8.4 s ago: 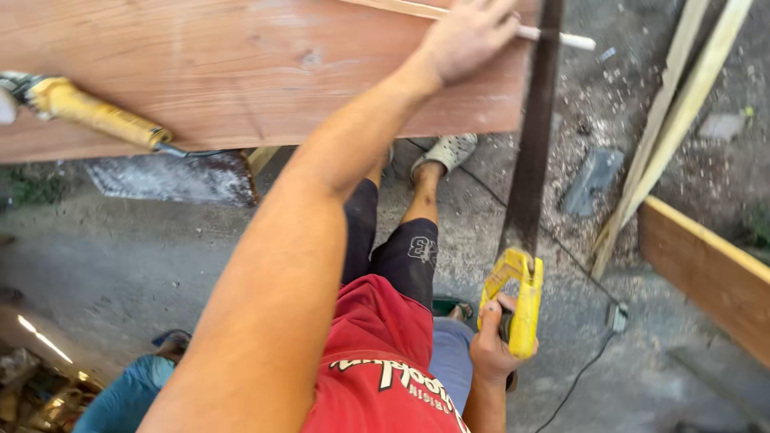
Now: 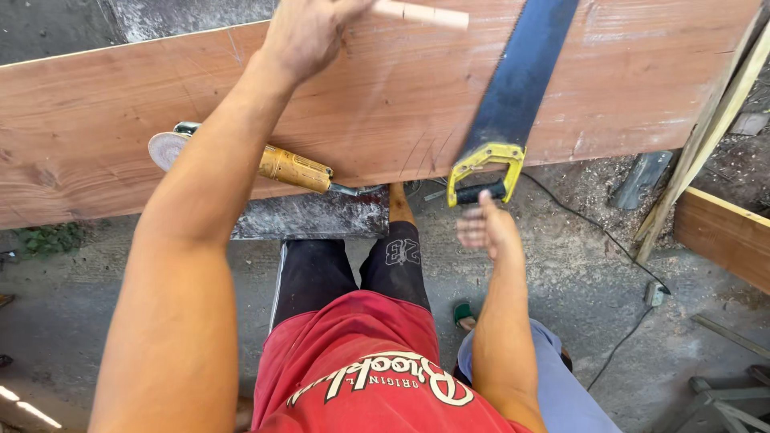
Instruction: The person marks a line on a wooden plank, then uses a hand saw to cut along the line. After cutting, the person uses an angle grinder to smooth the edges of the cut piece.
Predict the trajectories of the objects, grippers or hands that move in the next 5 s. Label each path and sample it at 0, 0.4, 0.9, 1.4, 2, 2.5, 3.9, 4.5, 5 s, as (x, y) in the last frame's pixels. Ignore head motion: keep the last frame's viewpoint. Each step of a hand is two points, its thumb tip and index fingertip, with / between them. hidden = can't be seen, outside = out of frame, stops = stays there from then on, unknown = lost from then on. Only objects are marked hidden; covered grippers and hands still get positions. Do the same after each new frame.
yellow angle grinder: (267, 162) (267, 162) (267, 162) (267, 162) (267, 162) (282, 119) (342, 290) (357, 331) outside
long thin wooden strip: (375, 6) (298, 71) (155, 53) (253, 87) outside stops
short wooden peg: hidden hidden hidden (525, 197) (408, 171) (245, 227) (349, 346) (150, 339) (64, 379)
left hand: (345, 19)/(377, 10) (392, 121)/(414, 117) (440, 187)/(439, 182) (447, 201)/(447, 198) (386, 207)/(385, 200) (252, 236)/(247, 224) (358, 371)/(361, 365) (178, 342)/(153, 344) (81, 378)/(40, 383)
right hand: (484, 197)/(472, 211) (459, 149)/(458, 158) (465, 195)/(453, 203) (520, 196)/(515, 198) (418, 154)/(411, 144) (317, 146)/(334, 93) (367, 283)/(350, 237) (381, 307)/(366, 247) outside

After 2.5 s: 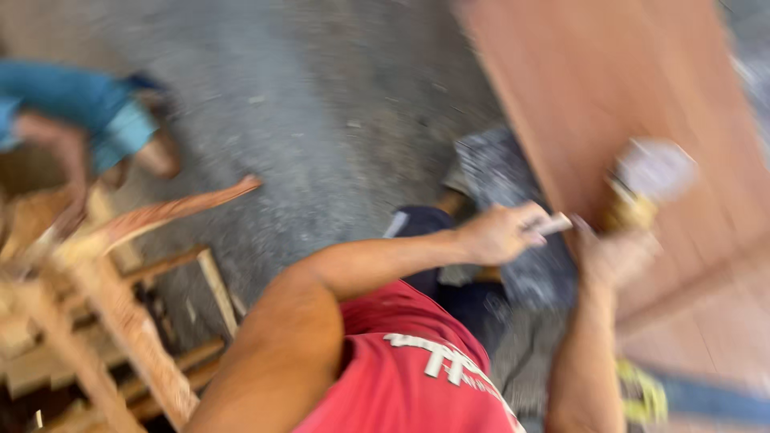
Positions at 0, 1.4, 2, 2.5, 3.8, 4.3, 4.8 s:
yellow angle grinder: (634, 207) outside outside outside outside outside outside
short wooden peg: (547, 226) outside (649, 357) (652, 339) (673, 398) (667, 396) (664, 378)
left hand: (545, 240)/(546, 224) outside (617, 357)/(667, 377) (631, 335)/(659, 328) (647, 387)/(690, 401) (637, 384)/(678, 395) (634, 363)/(651, 373)
right hand: (590, 228)/(656, 238) outside/(662, 397) outside/(678, 429) outside outside stops

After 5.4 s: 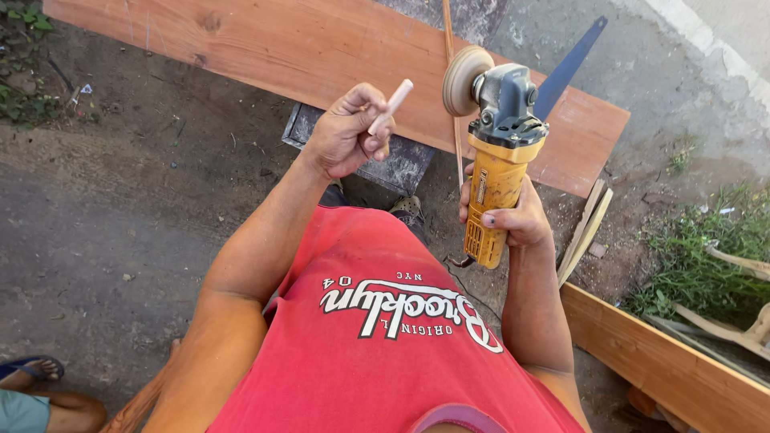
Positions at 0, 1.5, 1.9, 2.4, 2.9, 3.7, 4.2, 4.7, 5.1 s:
yellow angle grinder: (499, 162) (494, 147) (493, 142) (494, 154) (504, 155) (502, 142) (505, 123) (462, 82) (432, 61)
short wooden peg: (390, 106) (414, 75) (416, 75) (410, 78) (419, 88) (411, 109) (447, 182) (329, 157) (274, 196)
left hand: (374, 102)/(383, 99) (411, 91)/(416, 64) (412, 90)/(422, 54) (411, 97)/(417, 62) (413, 101)/(428, 69) (412, 133)/(430, 92) (445, 211)/(468, 185) (330, 176)/(342, 157) (280, 202)/(285, 183)
right hand: (490, 220)/(473, 167) (481, 202)/(470, 148) (483, 195)/(468, 145) (475, 215)/(469, 167) (491, 221)/(473, 164) (489, 196)/(476, 152) (492, 150)/(480, 123) (437, 93)/(454, 80) (413, 81)/(448, 59)

